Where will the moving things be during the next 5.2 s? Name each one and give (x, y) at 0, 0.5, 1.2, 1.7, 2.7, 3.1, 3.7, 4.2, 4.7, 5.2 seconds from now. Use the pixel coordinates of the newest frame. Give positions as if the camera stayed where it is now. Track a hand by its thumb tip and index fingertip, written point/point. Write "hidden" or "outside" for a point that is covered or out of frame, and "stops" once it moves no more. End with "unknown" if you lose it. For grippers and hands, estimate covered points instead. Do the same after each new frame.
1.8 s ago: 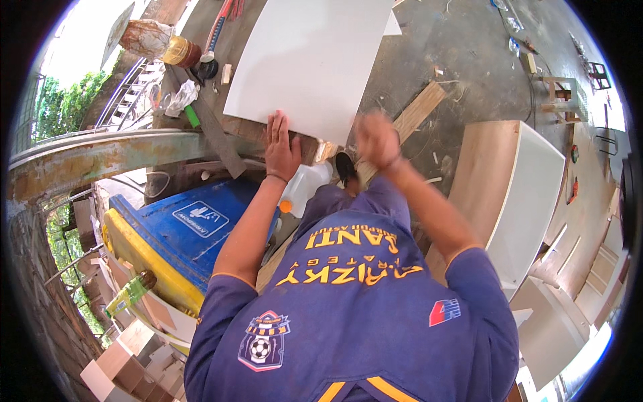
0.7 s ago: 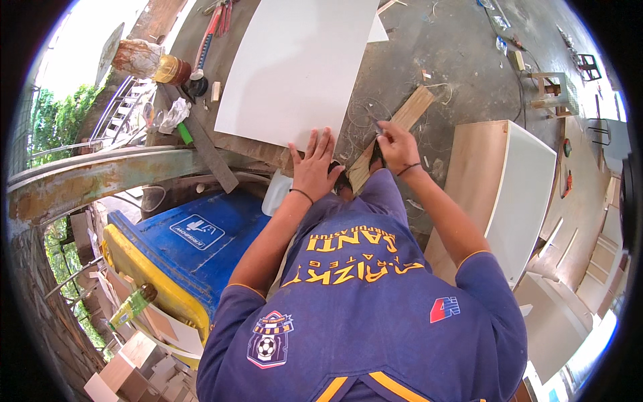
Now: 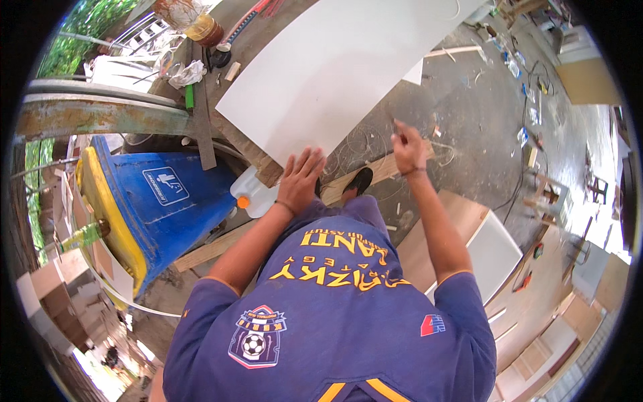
thin flat metal blade: (393, 121) (319, 169) (369, 95) (383, 85) (361, 109) (303, 185) (319, 158) (329, 145) (337, 124) (327, 146)
left hand: (310, 178)/(322, 158) (271, 120)/(266, 106) (272, 107)/(265, 90) (271, 106)/(265, 89) (277, 103)/(270, 85) (275, 104)/(268, 87) (271, 105)/(262, 88) (276, 101)/(262, 87) stops
right hand: (394, 138)/(395, 123) (338, 170)/(320, 162) (382, 110)/(370, 98) (395, 103)/(385, 87) (368, 128)/(364, 114) (323, 192)/(309, 184) (343, 168)/(325, 152) (357, 153)/(341, 137) (368, 125)/(356, 115) (358, 142)/(342, 131)

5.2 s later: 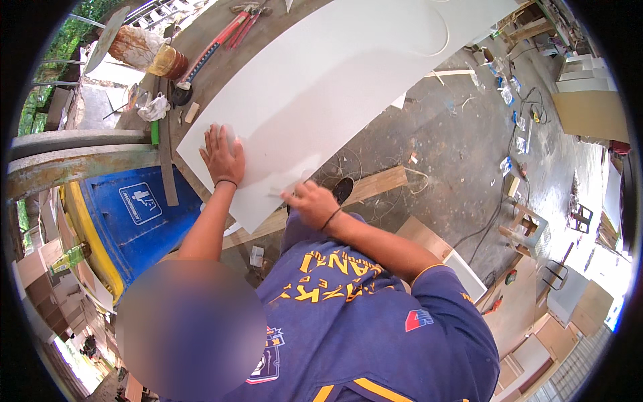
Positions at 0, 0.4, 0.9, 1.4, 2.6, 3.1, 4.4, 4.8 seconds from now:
thin flat metal blade: (278, 194) (332, 132) (309, 160) (286, 182) (405, 155) (434, 56) (366, 105) (409, 71)
left hand: (237, 142)/(223, 127) (239, 139)/(225, 123) (242, 137)/(227, 123) (244, 138)/(229, 122) (340, 147)/(358, 127) (301, 180)/(309, 160) (296, 190)/(266, 169) (297, 189)/(266, 166)
right hand: (310, 190)/(294, 179) (350, 149)/(337, 135) (330, 171)/(315, 159) (309, 194)/(293, 181) (396, 167)/(402, 159) (441, 72)/(439, 61) (386, 121)/(373, 106) (421, 87)/(412, 76)

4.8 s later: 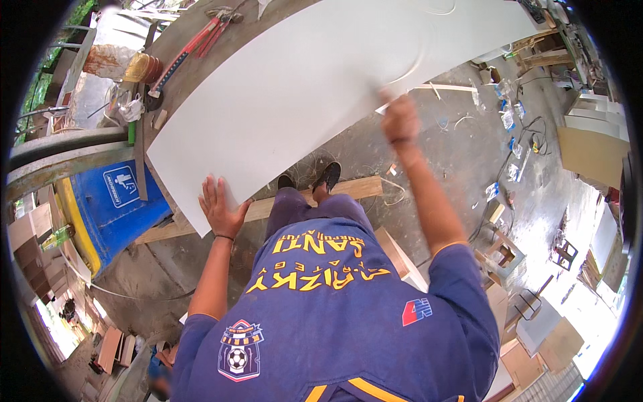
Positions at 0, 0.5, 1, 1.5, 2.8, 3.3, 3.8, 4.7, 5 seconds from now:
thin flat metal blade: (378, 90) (410, 78) (401, 86) (400, 84) (393, 85) (402, 80) (339, 115) (303, 143) (420, 73)
right hand: (388, 109)/(380, 96) (418, 95)/(414, 80) (407, 103)/(401, 90) (407, 100)/(402, 87) (402, 103)/(394, 88) (409, 103)/(401, 87) (355, 131)/(341, 119) (321, 158)/(308, 144) (420, 90)/(420, 78)

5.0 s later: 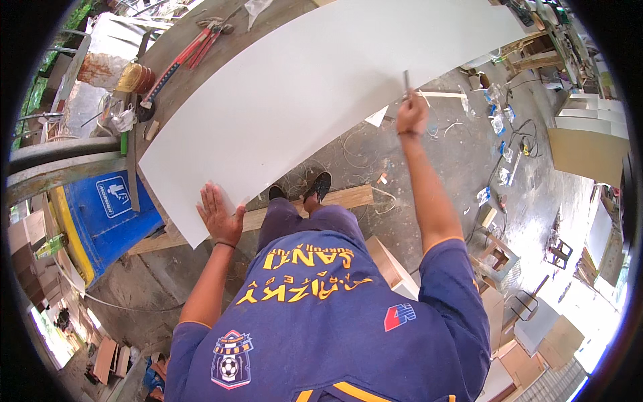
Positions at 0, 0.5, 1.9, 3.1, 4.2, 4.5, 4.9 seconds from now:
thin flat metal blade: (407, 82) (378, 104) (332, 127) (355, 198) (443, 226) (455, 185) (437, 201)
right hand: (407, 99)/(407, 87) (379, 121)/(377, 116) (338, 139)/(331, 126) (346, 215)/(356, 201) (434, 232)/(440, 229) (443, 196)/(448, 190) (428, 211)/(432, 206)

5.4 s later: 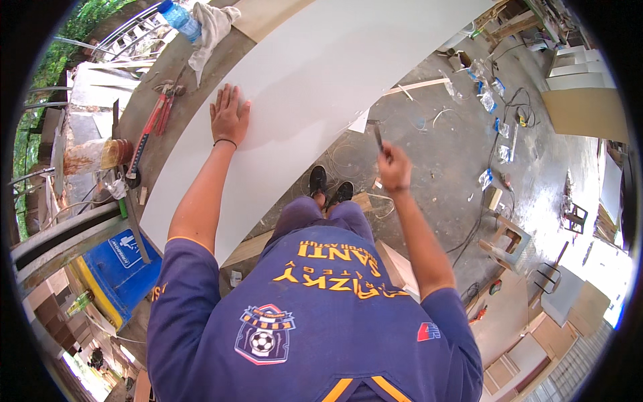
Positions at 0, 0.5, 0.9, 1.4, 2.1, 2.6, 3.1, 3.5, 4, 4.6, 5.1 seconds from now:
thin flat metal blade: (379, 138) (353, 111) (402, 73) (374, 101) (393, 77) (347, 124) (333, 130) (309, 160) (284, 188) (313, 150) (310, 180)
right hand: (383, 155)/(384, 143) (365, 128)/(358, 116) (410, 89)/(405, 78) (382, 116)/(377, 104) (397, 91)/(395, 82) (355, 135)/(351, 129) (352, 138)/(338, 134) (331, 167)/(317, 159) (314, 190)/(298, 180) (329, 163)/(317, 153) (329, 191)/(318, 180)

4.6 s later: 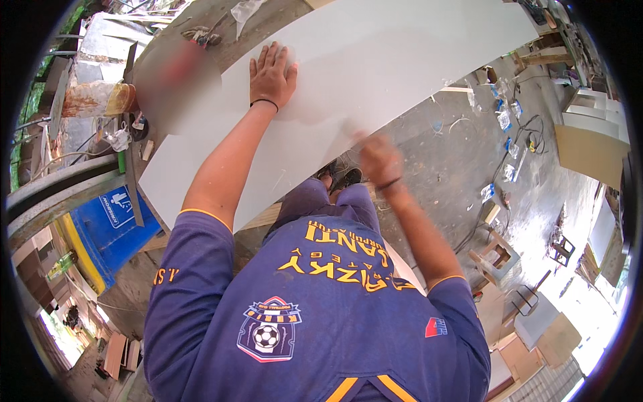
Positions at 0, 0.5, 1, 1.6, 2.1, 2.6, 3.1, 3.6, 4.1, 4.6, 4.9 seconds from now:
thin flat metal blade: (352, 131) (342, 161) (416, 193) (447, 150) (499, 48) (445, 65) (428, 71) (416, 92) (406, 95) (440, 70) (395, 95)
left hand: (293, 65)/(284, 47) (313, 98)/(313, 73) (390, 121)/(408, 101) (445, 89)/(444, 84) (357, 49)/(347, 29) unknown
right hand: (366, 148)/(356, 134) (360, 176)/(352, 162) (409, 207)/(415, 198) (442, 161)/(445, 155) (498, 63)/(498, 55) (454, 83)/(449, 68) (443, 92)/(434, 76) (433, 109)/(422, 94) (425, 110)/(415, 96) (448, 87)/(443, 71) (414, 111)/(403, 98)

